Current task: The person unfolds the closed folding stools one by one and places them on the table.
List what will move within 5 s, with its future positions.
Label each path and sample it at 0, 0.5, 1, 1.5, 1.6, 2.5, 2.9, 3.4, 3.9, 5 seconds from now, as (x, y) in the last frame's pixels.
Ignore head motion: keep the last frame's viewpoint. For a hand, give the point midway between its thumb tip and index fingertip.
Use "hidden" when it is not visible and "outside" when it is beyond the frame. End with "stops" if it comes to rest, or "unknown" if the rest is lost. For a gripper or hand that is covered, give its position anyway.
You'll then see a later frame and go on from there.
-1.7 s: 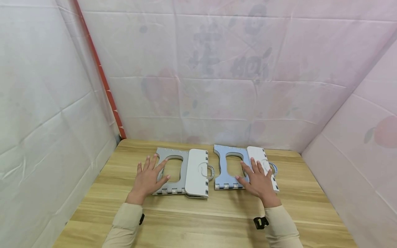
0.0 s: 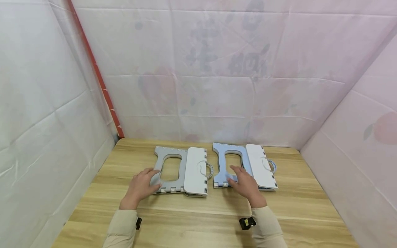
left hand: (164, 180) (161, 182) (159, 184) (158, 187) stops
right hand: (236, 175) (229, 174) (223, 173) (217, 171) (216, 170) (211, 169) (208, 173) (207, 180) (206, 175) (205, 173)

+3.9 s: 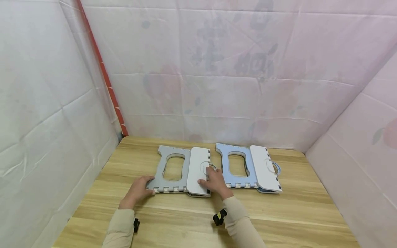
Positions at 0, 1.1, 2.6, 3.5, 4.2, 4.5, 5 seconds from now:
grey and white folding stool: (182, 170) (182, 169) (181, 161) (179, 157) stops
left hand: (158, 187) (158, 187) (160, 186) (160, 188) (161, 190) (163, 187) (167, 188)
right hand: (209, 176) (208, 174) (211, 164) (202, 164) (200, 163) stops

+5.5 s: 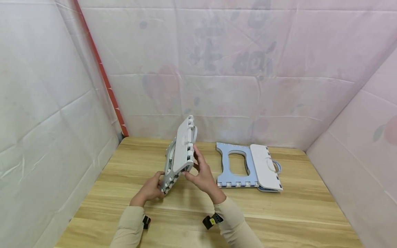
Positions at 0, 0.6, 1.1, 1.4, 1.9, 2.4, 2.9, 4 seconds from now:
grey and white folding stool: (180, 154) (179, 153) (177, 152) (174, 152) (170, 151) (167, 149) stops
right hand: (195, 160) (192, 158) (188, 157) (184, 156) (177, 156) (170, 154) (168, 154) (168, 152)

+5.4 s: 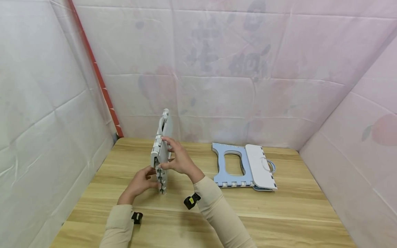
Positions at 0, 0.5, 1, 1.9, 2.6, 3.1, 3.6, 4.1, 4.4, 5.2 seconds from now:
right hand: (164, 153) (165, 153) (170, 155) (168, 169) (166, 174) (166, 175) (166, 175) (167, 176) (169, 175) (177, 174)

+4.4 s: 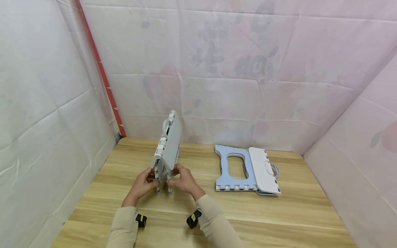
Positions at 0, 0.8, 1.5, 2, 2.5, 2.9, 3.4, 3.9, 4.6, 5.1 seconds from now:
left hand: (164, 178) (163, 181) (162, 179) (160, 176) (159, 174) (157, 173) (156, 173) (155, 173) (152, 170) (149, 164)
right hand: (173, 177) (181, 177) (185, 176) (187, 176) (188, 176) (188, 175) (189, 175) (189, 175) (193, 168) (194, 161)

